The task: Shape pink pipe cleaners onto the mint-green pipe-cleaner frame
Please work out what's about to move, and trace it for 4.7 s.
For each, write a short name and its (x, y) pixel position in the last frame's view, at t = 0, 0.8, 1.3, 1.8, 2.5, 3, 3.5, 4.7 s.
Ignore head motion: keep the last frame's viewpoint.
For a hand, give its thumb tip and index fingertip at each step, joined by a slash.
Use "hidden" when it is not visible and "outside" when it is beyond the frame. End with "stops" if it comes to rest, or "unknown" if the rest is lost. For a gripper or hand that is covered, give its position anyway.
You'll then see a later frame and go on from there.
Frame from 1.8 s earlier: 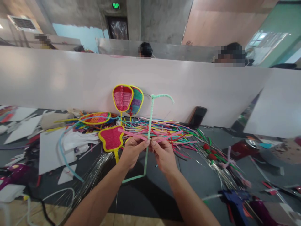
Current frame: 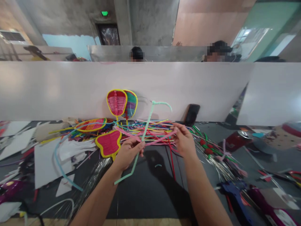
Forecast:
mint-green pipe-cleaner frame with pink crosspiece: (143, 139) (154, 150) (152, 150) (151, 150) (152, 151) (156, 154) (153, 150) (138, 194)
left hand: (145, 142)/(143, 148) (151, 154)/(148, 158) (149, 153)/(146, 157) (148, 153)/(145, 157) (147, 153)/(148, 155) (150, 157)/(151, 159) (152, 154)/(149, 158) (151, 149)/(149, 146)
right hand: (173, 127)/(173, 125) (182, 129)/(179, 129) (181, 130)/(178, 131) (180, 129)/(177, 126) (180, 128)/(181, 128) (184, 126)/(183, 127) (187, 126)/(182, 119) (153, 150)/(150, 150)

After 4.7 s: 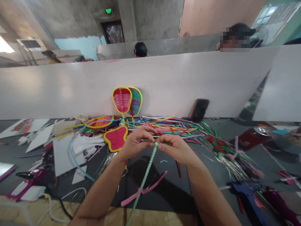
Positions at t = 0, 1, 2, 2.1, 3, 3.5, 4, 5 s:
mint-green pipe-cleaner frame with pink crosspiece: (142, 186) (137, 192) (141, 188) (140, 188) (137, 181) (141, 180) (141, 176) (145, 180)
left hand: (155, 144)/(153, 142) (151, 151)/(149, 148) (152, 149)/(150, 146) (150, 146)/(148, 145) (142, 136)/(142, 135) (146, 139)/(146, 139) (145, 137)/(145, 139) (153, 140)/(154, 142)
right hand: (157, 145)/(154, 146) (153, 150)/(152, 151) (153, 148)/(150, 144) (154, 148)/(150, 139) (165, 130)/(155, 137) (161, 135)/(157, 139) (161, 134)/(156, 135) (158, 136)/(153, 136)

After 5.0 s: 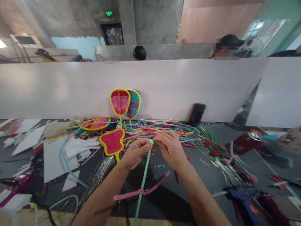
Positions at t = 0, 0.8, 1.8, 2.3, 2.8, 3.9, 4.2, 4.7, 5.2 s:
mint-green pipe-cleaner frame with pink crosspiece: (142, 186) (150, 154) (148, 157) (157, 167) (152, 168) (152, 169) (153, 169) (154, 171) (155, 173)
left hand: (151, 144)/(152, 147) (150, 169)/(148, 171) (152, 176)/(153, 174) (159, 180)/(158, 169) (154, 170)/(154, 169) (155, 172)/(155, 172) (156, 174)/(156, 172) (157, 175)/(156, 176) (160, 178)/(157, 178)
right hand: (157, 140)/(152, 141) (191, 126)/(192, 116) (160, 166)/(158, 159) (158, 172)/(157, 169) (160, 170)/(159, 169) (158, 173)/(157, 172) (159, 174)/(157, 175) (176, 158)/(173, 155) (169, 162)/(169, 165)

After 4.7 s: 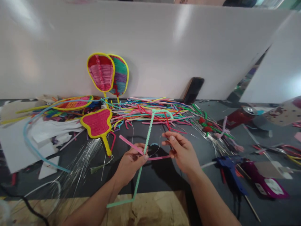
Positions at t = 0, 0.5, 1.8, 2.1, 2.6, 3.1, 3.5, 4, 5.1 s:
right hand: (170, 136)/(166, 134) (162, 141)/(161, 144) (158, 147)/(157, 148) (156, 147)/(157, 147) (156, 148)/(157, 149) (156, 149)/(156, 149) (156, 149)/(158, 151) (160, 142)/(158, 142) (159, 143)/(160, 145)

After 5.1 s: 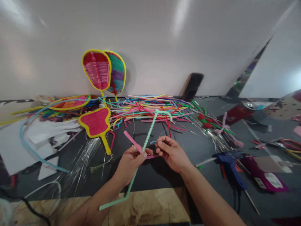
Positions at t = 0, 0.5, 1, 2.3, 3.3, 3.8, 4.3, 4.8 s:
left hand: (148, 153)/(148, 153) (148, 151)/(149, 151) (148, 151)/(148, 151) (143, 148)/(144, 144) (146, 150)/(145, 149) (146, 150)/(145, 150) (149, 155)/(146, 149) (145, 148)/(146, 151)
right hand: (159, 141)/(159, 143) (154, 147)/(155, 148) (154, 147)/(155, 146) (148, 154)/(148, 150) (151, 151)/(149, 154) stops

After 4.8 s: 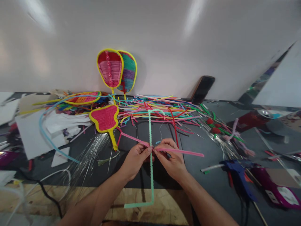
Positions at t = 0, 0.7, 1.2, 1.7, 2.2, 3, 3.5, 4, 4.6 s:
mint-green pipe-cleaner frame with pink crosspiece: (151, 147) (153, 148) (151, 147) (150, 147) (146, 143) (153, 150) (153, 150) (149, 148) (152, 150)
left hand: (152, 147)/(152, 149) (155, 151)/(155, 152) (153, 148)/(153, 148) (154, 148)/(151, 150) (149, 144)/(146, 144) (156, 153)/(153, 152) (157, 154)/(155, 155) (152, 148)/(150, 152) (156, 150)/(154, 153)
right hand: (157, 150)/(154, 150) (160, 148)/(158, 150) (158, 149)/(156, 150) (159, 149)/(155, 150) (185, 133)/(179, 137) (156, 151)/(156, 149) (156, 150)/(158, 153) (167, 142)/(168, 139) (161, 150)/(156, 144)

